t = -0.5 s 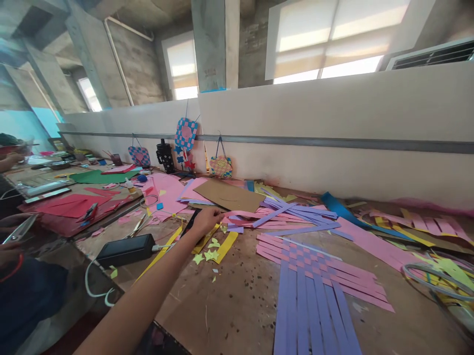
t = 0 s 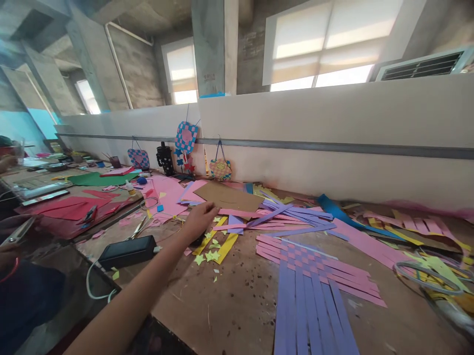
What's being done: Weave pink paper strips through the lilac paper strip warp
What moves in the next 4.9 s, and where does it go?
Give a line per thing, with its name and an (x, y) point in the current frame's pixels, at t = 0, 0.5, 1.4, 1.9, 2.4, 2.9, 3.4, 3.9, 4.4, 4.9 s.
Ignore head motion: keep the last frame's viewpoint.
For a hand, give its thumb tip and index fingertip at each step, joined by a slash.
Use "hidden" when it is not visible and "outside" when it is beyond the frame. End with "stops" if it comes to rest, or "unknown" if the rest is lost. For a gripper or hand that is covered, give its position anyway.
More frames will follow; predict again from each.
pink paper strip: (237, 213) (243, 225) outside outside outside outside outside outside outside outside
left hand: (219, 208)/(214, 216) (236, 218)/(228, 228) outside outside (343, 354)/outside (329, 330)/(334, 341) outside/(327, 354) outside (313, 329)/(310, 338) (314, 318)/(312, 325)

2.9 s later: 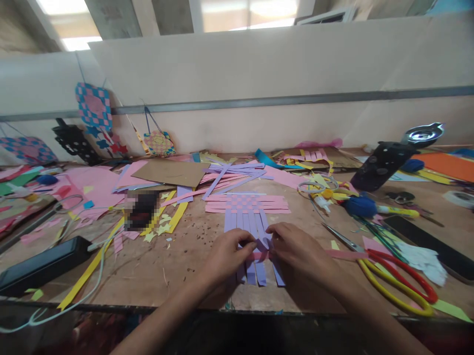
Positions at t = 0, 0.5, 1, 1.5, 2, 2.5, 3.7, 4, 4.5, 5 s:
pink paper strip: (326, 253) (315, 251) (310, 251) (315, 257) (292, 240) (292, 241) (279, 237) (279, 237) (272, 237) (277, 238)
left hand: (253, 244)/(257, 250) (253, 265)/(253, 260) (248, 264)/(247, 270) (244, 249)/(243, 256) (245, 242)/(243, 247) (248, 251)/(247, 250) (233, 282)/(232, 285) (231, 260)/(231, 270) (231, 245)/(232, 248) (227, 258)/(233, 248)
right hand: (276, 247)/(266, 236) (265, 247)/(257, 244) (264, 254)/(263, 261) (267, 252)/(268, 262) (263, 262)/(262, 269) (262, 253)/(259, 261) (245, 249)/(246, 257) (246, 251)/(247, 258) (247, 260)/(248, 270) (246, 256)/(248, 263)

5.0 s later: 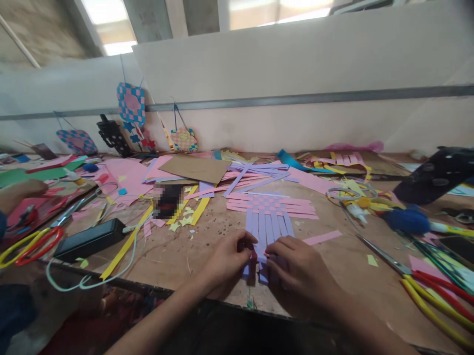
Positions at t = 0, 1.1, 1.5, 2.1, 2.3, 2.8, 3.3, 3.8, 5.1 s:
pink paper strip: (305, 242) (276, 237) (261, 230) (268, 223) (267, 223) (267, 220) (267, 220) (267, 218) (271, 218)
left hand: (250, 255)/(256, 246) (229, 220)/(237, 212) (248, 254)/(246, 230) (251, 243)/(245, 222) (248, 242)/(244, 222) (248, 240)/(245, 220) (247, 238)/(242, 219) (231, 216)/(233, 217) (231, 210)/(232, 213)
right hand: (271, 256)/(272, 263) (319, 258)/(301, 245) (310, 274)/(297, 245) (304, 256)/(295, 231) (300, 256)/(293, 230) (299, 248)/(294, 227) (298, 245)/(296, 225) stops

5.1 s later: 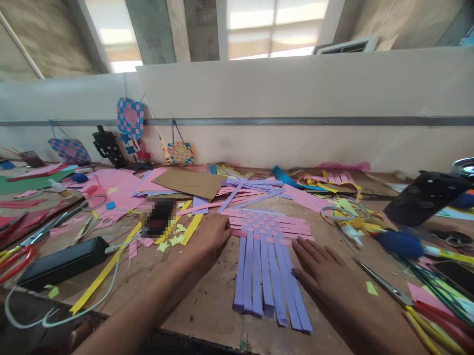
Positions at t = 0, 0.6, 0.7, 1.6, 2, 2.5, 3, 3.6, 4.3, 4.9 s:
pink paper strip: (267, 238) (269, 239) (270, 239) (263, 233) (261, 230) (258, 229) (256, 226) (259, 229) stops
left hand: (226, 229)/(226, 231) (237, 232)/(240, 224) (254, 248)/(257, 234) (274, 297)/(285, 283) (274, 296)/(287, 284) (275, 298)/(282, 288) (274, 296)/(283, 288) (275, 296)/(291, 280) (276, 313)/(291, 279) (258, 282)/(269, 266)
right hand: (295, 267)/(292, 244) (290, 270)/(281, 244) (287, 270)/(276, 244) (279, 280)/(268, 245) (278, 276)/(265, 244) (271, 275)/(259, 241) (264, 269)/(251, 240) (297, 274)/(285, 244) (314, 266)/(301, 244) (322, 293)/(304, 267)

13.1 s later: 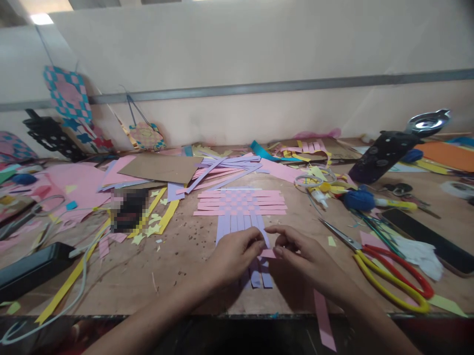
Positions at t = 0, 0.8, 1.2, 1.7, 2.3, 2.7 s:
pink paper strip: (311, 286) (292, 260) (283, 254) (270, 251) (257, 246) (253, 245)
left hand: (260, 244)/(262, 251) (254, 243)/(257, 249) (255, 246)/(258, 252) (261, 254)/(263, 253) (252, 274)/(250, 276) (252, 279)/(251, 278)
right hand: (277, 245)/(265, 232) (289, 249)/(281, 239) (282, 243)/(274, 234) (270, 258)/(257, 248) (271, 246)/(262, 248) (261, 243)/(259, 250)

